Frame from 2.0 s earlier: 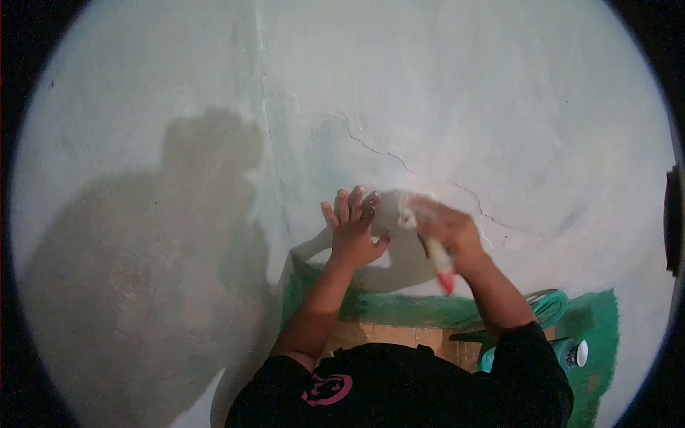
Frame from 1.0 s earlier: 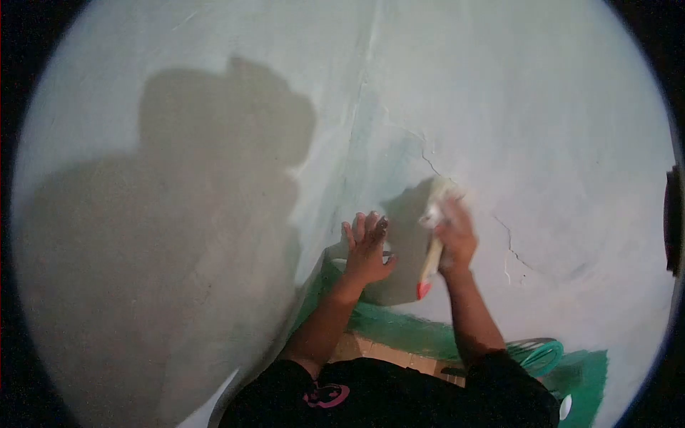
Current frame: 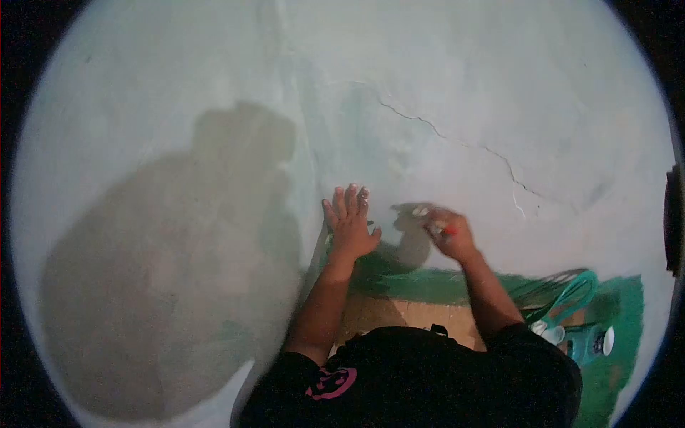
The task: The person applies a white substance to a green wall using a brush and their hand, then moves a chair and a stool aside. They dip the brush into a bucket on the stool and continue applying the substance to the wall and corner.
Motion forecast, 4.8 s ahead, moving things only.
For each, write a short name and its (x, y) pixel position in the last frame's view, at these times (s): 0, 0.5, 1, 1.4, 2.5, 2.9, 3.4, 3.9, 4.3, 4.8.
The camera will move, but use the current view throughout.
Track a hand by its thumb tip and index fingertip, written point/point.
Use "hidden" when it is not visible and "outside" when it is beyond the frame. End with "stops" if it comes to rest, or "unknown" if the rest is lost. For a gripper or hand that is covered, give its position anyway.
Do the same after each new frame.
paintbrush with red-tipped wooden handle: (432, 220) (449, 243) (538, 227) (515, 245) (567, 268) (580, 318) (597, 342) (610, 374) (617, 379) (629, 348)
left hand: (378, 229)/(362, 191) (404, 225)/(367, 190) (429, 224)/(399, 180) (427, 231)/(404, 180) (474, 260)/(479, 204) (478, 310)/(469, 268) (532, 344)/(531, 337) (595, 361)/(593, 359) (607, 362)/(604, 361) (612, 339)/(608, 339)
right hand: (429, 231)/(425, 219) (441, 248)/(443, 240) (534, 215)/(539, 209) (505, 235)/(512, 226) (565, 273)/(569, 258) (572, 318)/(574, 306) (610, 337)/(598, 327) (615, 370)/(611, 367) (621, 378)/(619, 375) (633, 345)/(629, 345)

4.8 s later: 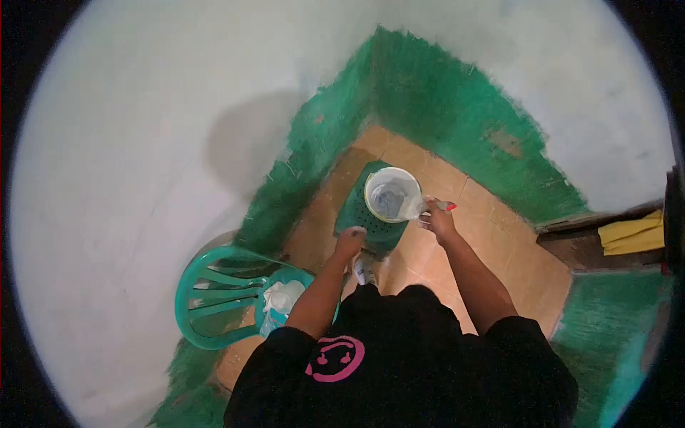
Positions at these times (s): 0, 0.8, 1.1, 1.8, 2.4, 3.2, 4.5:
paintbrush with red-tipped wooden handle: (424, 207) (389, 181) (381, 196) (394, 193) (387, 179) (391, 187) (355, 222)
left hand: (365, 231)/(364, 231) (380, 219)/(374, 220) (383, 202)/(378, 205) (380, 209)/(375, 211) (382, 208)/(375, 209) (384, 206)/(374, 206) (371, 332)/(364, 325)
right hand: (428, 199)/(423, 200) (385, 186)/(388, 183) (382, 198)/(378, 192) (393, 199)/(395, 197) (383, 181)/(388, 181) (392, 192)/(398, 191) (367, 206)/(358, 211)

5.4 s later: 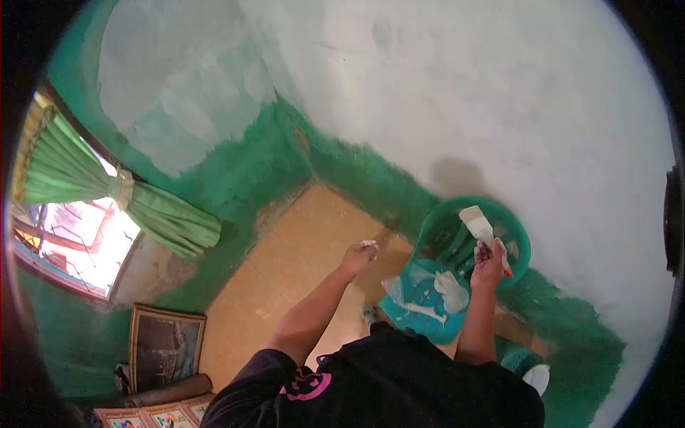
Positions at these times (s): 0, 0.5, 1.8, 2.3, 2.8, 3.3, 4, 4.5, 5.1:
paintbrush with red-tipped wooden handle: (486, 238) (388, 39) (281, 20) (263, 30) (270, 49) (259, 55) (256, 50) (258, 56) (261, 56)
left hand: (375, 245)/(378, 245) (354, 137)/(352, 133) (294, 66)/(287, 57) (288, 59)/(273, 49) (295, 73)/(287, 63) (296, 77)/(290, 67) (293, 81)/(293, 72) (293, 84)/(287, 69) (289, 84)/(285, 70)
right hand: (499, 242)/(495, 237) (387, 48)/(392, 36) (282, 28)/(279, 21) (268, 33)/(260, 27) (271, 54)/(268, 48) (262, 58)/(256, 54) (257, 57)/(256, 49) (258, 63)/(257, 55) (262, 62)/(259, 54)

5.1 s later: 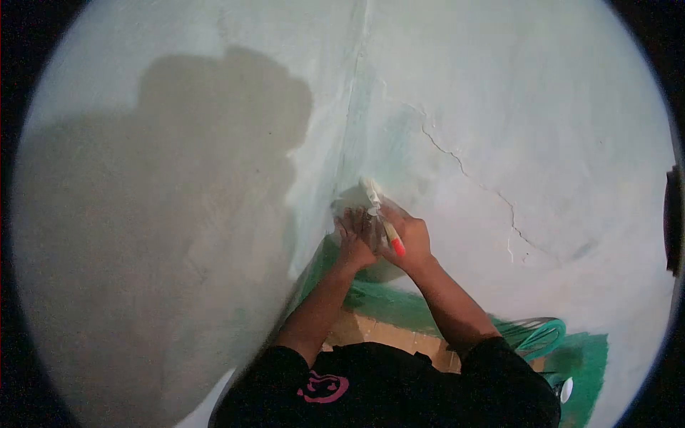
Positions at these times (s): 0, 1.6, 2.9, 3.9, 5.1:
paintbrush with red-tipped wooden handle: (381, 214) (469, 207) (470, 196) (396, 235) (392, 237)
right hand: (385, 231)/(379, 207) (464, 209)/(466, 183) (451, 204)/(458, 188) (402, 249)/(396, 236) (393, 254)/(388, 235)

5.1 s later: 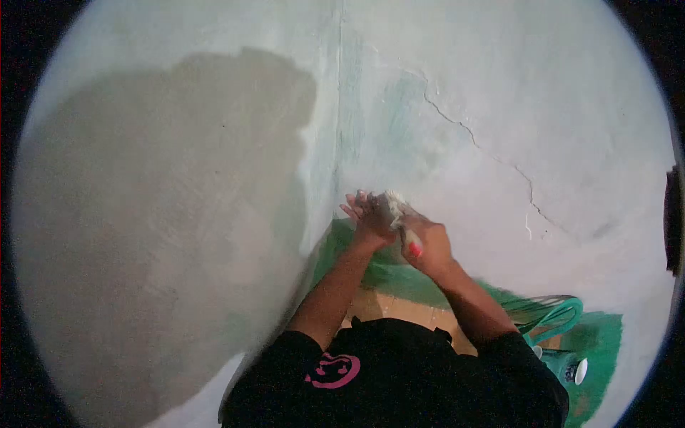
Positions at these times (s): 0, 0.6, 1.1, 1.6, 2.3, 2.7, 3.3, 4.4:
paintbrush with red-tipped wooden handle: (401, 220) (408, 224) (418, 213) (480, 177) (453, 193) (481, 184) (479, 179) (452, 200)
left hand: (397, 232)/(371, 198) (398, 227)/(370, 193) (396, 232)/(370, 196) (399, 229)/(367, 194) (403, 218)/(377, 173) stops
right hand: (404, 238)/(397, 218) (411, 240)/(403, 227) (414, 224)/(407, 213) (464, 172)/(475, 144) (453, 198)/(453, 193) (475, 189)/(477, 183) (464, 182)/(465, 177) (444, 202)/(444, 196)

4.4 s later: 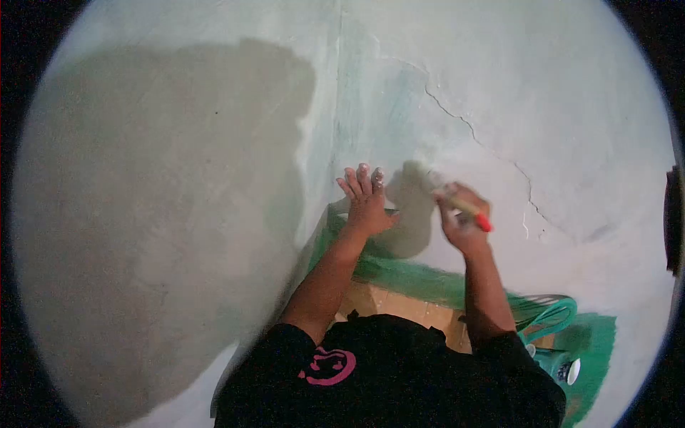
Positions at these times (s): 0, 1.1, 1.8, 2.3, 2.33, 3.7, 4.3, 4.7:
paintbrush with red-tipped wooden handle: (449, 196) (408, 218) (498, 250) (527, 277) (527, 277) (566, 293) (547, 289) (588, 285)
left hand: (397, 213)/(376, 170) (393, 214)/(374, 172) (436, 226)/(419, 175) (503, 234)/(511, 191) (507, 236)/(516, 194) (518, 258)/(519, 220) (515, 257)/(523, 224) (527, 279)/(543, 247)
right hand: (441, 198)/(441, 192) (410, 233)/(408, 215) (490, 248)/(497, 237) (523, 276)/(530, 271) (528, 278)/(534, 273) (569, 287)/(565, 286) (551, 284)/(547, 283) (590, 285)/(588, 278)

